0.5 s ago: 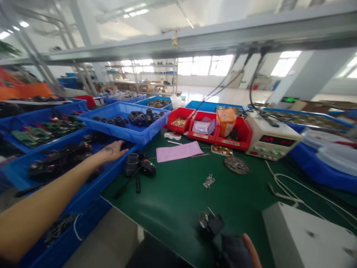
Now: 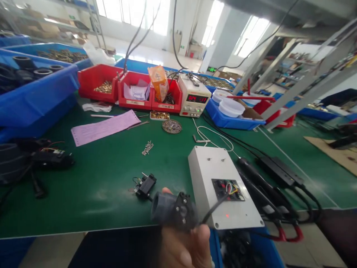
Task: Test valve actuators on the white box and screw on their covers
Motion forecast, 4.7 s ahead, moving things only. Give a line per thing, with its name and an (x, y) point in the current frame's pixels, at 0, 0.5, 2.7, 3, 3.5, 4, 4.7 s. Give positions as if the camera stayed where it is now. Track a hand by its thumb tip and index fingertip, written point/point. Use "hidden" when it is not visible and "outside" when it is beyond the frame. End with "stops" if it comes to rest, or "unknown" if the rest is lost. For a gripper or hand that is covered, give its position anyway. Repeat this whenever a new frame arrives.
black valve actuator with circuit board and cable: (146, 186) (146, 187) (143, 207) (148, 206) (151, 207) (158, 193) (147, 181)
grey plastic valve body: (174, 211) (180, 226) (155, 241) (156, 240) (158, 236) (162, 232) (154, 200)
right hand: (206, 220)/(173, 199) (192, 237)/(164, 208) (154, 250)/(152, 226) (151, 256)/(152, 228) (145, 235)/(156, 221) (160, 244)/(154, 221) (204, 158)/(207, 153)

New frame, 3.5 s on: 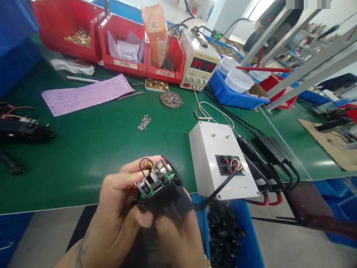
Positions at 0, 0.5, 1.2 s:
black valve actuator with circuit board and cable: hidden (168, 168) (143, 153)
grey plastic valve body: (166, 212) (168, 207) (156, 176)
right hand: (151, 212)/(159, 196) (171, 220)/(158, 196) (210, 133)/(213, 129)

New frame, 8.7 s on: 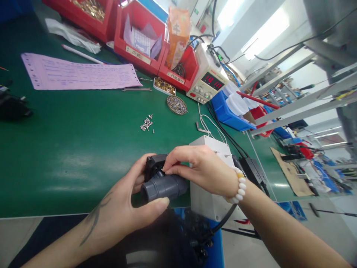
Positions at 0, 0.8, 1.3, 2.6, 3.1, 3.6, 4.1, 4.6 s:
black valve actuator with circuit board and cable: (156, 165) (159, 166) (157, 166) (150, 167) (148, 168) (158, 165) (139, 151) hidden
grey plastic valve body: (164, 188) (166, 188) (164, 187) (163, 187) (162, 186) (165, 187) (148, 158) (156, 159)
small silver screw: hidden hidden (159, 150) (157, 172) hidden hidden hidden hidden
left hand: (171, 194)/(162, 160) (167, 194)/(161, 159) (169, 194)/(160, 158) (169, 194)/(165, 161) (168, 193)/(166, 158) (169, 197)/(161, 158) (137, 150)/(150, 147) (146, 147)/(161, 141)
right hand: (167, 168)/(166, 174) (155, 125)/(146, 123) (158, 143)/(151, 147) (163, 168)/(162, 177) (162, 167)/(155, 169) (157, 113)/(146, 109) (172, 128)/(162, 129) (165, 176)/(156, 180)

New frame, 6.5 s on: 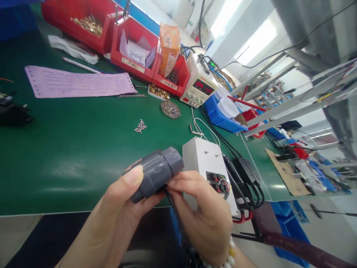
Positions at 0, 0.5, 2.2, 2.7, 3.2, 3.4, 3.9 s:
grey plastic valve body: (155, 173) (155, 171) (155, 192) (155, 190) (158, 203) (165, 213) (157, 213)
left hand: (138, 163)/(161, 159) (143, 166)/(160, 160) (159, 192)/(146, 160) (158, 193)/(145, 160) (163, 213)/(150, 161) (166, 222)/(156, 164) (155, 220)/(145, 164)
right hand: (174, 185)/(167, 187) (168, 185)/(157, 184) unknown

